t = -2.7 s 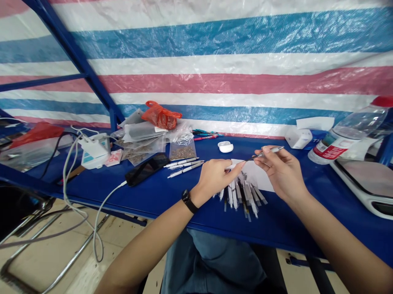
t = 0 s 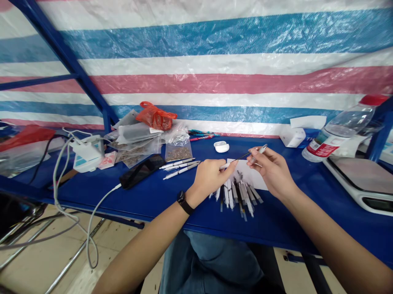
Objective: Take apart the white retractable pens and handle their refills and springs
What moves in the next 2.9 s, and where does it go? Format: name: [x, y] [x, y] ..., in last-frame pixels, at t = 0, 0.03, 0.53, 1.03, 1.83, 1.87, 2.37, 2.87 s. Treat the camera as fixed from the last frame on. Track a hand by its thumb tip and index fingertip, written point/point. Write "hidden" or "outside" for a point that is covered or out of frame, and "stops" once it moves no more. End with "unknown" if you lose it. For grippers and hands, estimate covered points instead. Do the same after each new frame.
white pen barrel: [225, 166] [225, 166] [221, 159] [203, 182] [209, 191] [209, 192] [209, 185] [209, 185]
grey pen grip section: [259, 153] [259, 153] [265, 148] [246, 161] [255, 160] [256, 160] [253, 167] [250, 173]
black ink refill: [242, 158] [242, 158] [249, 155] [233, 176] [213, 196] [213, 196] hidden hidden
left hand: [236, 162]/[215, 174] [236, 162]/[216, 174] [225, 159]/[221, 166] [215, 165]/[206, 172] [216, 171]/[208, 176] [217, 175]/[207, 179] unknown
right hand: [250, 150]/[250, 153] [250, 149]/[250, 153] [255, 145]/[259, 153] [235, 161]/[249, 176] [250, 153]/[247, 156] [251, 154]/[248, 157] unknown

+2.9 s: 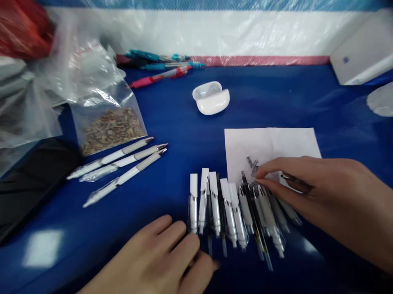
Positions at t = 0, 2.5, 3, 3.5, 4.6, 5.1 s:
grey pen grip section: [295, 182] [336, 161] [308, 191] [276, 224] hidden hidden
right hand: [263, 177]/[257, 183] [286, 155]/[280, 154] unknown

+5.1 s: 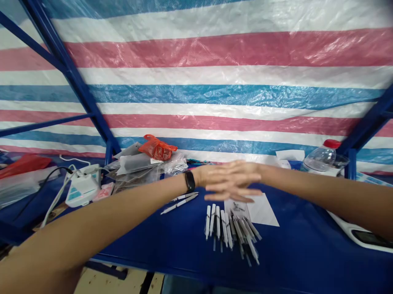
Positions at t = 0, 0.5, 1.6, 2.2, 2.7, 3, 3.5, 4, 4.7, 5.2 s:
white retractable pen: [179, 204] [179, 204] [179, 204] [179, 204] [179, 204] [179, 204] [190, 202] [213, 195] [213, 187] [216, 189]
right hand: [188, 144]/[202, 134] [218, 155]/[207, 157] [223, 149]/[209, 150] [248, 141]/[231, 137] [236, 159]/[219, 155] [242, 169]/[232, 163] [250, 174]/[245, 173] [247, 176]/[245, 180] [250, 178]/[248, 182] [256, 176]/[253, 180]

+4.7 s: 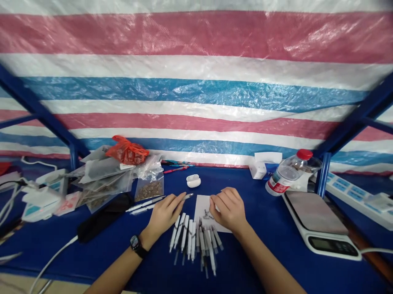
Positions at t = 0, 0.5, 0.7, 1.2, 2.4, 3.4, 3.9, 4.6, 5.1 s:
white retractable pen: [181, 199] [177, 202] [177, 211] [165, 205] [179, 227] [169, 212] [161, 218] [169, 214] [170, 214]
left hand: [182, 201]/[187, 194] [183, 202]/[186, 196] [184, 210]/[189, 204] [176, 209]/[183, 202] [194, 223]/[199, 220] [182, 210]/[185, 215] [182, 207]/[186, 205] [188, 202]/[190, 200] [188, 201]/[190, 202]
right hand: [213, 197]/[210, 201] [219, 194]/[215, 199] [224, 186]/[221, 192] [214, 203]/[210, 210] [197, 211]/[192, 233] [182, 202]/[184, 216] [175, 205]/[181, 204] [181, 205]/[191, 186] [182, 202]/[192, 190]

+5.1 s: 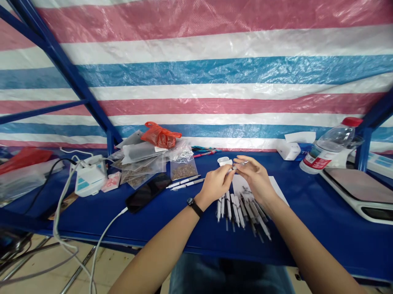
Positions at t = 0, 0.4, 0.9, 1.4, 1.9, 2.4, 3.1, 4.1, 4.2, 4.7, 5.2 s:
white retractable pen: [231, 170] [230, 169] [231, 169] [231, 172] [223, 172] [214, 173] [218, 178] stops
grey pen grip section: hidden hidden hidden hidden [241, 164] [237, 157] [241, 166] [255, 185] [255, 184] [251, 185] [247, 185]
black ink refill: hidden hidden hidden hidden hidden [223, 168] [228, 172] stops
left hand: [232, 172]/[232, 173] [230, 171]/[230, 173] [233, 172]/[233, 172] [235, 173]/[235, 175] [226, 172]/[228, 174] [221, 170]/[224, 173] [225, 175]/[228, 177] stops
right hand: [234, 165]/[238, 158] [234, 163]/[236, 159] [234, 165]/[237, 163] [234, 164]/[238, 165] [233, 166]/[234, 161] [232, 160]/[233, 157] [234, 168]/[236, 173] [249, 192]/[259, 194] [249, 190]/[255, 193] [246, 196]/[248, 195] [241, 195]/[244, 195]

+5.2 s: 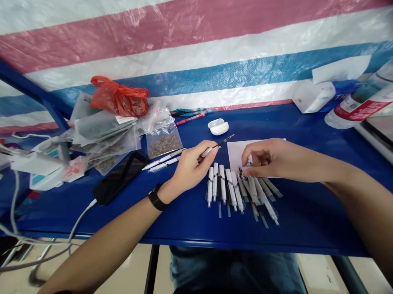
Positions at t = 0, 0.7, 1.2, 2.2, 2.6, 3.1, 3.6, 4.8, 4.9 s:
white retractable pen: [206, 152] [211, 159] [208, 159] [205, 177] [202, 178] stops
grey pen grip section: [250, 159] [251, 150] hidden hidden hidden hidden hidden hidden hidden
black ink refill: [223, 141] [229, 150] [258, 136] hidden hidden hidden hidden hidden hidden
white retractable pen: [166, 164] [166, 164] [166, 164] [166, 164] [166, 164] [173, 161] [181, 158] [224, 154] [224, 155]
left hand: [218, 149]/[218, 151] [222, 156]/[225, 157] [218, 156]/[219, 158] [214, 163]/[219, 164] [212, 163]/[213, 167] [191, 151]/[189, 146] [193, 152]/[198, 149] [224, 159]/[227, 158] [225, 161]/[229, 160]
right hand: [241, 176]/[244, 173] [239, 155]/[240, 158] [265, 115]/[276, 130] [238, 162]/[247, 165] [237, 162]/[245, 164] [238, 154]/[246, 160] [234, 157]/[241, 163] [225, 156]/[235, 162] [226, 155]/[231, 159]

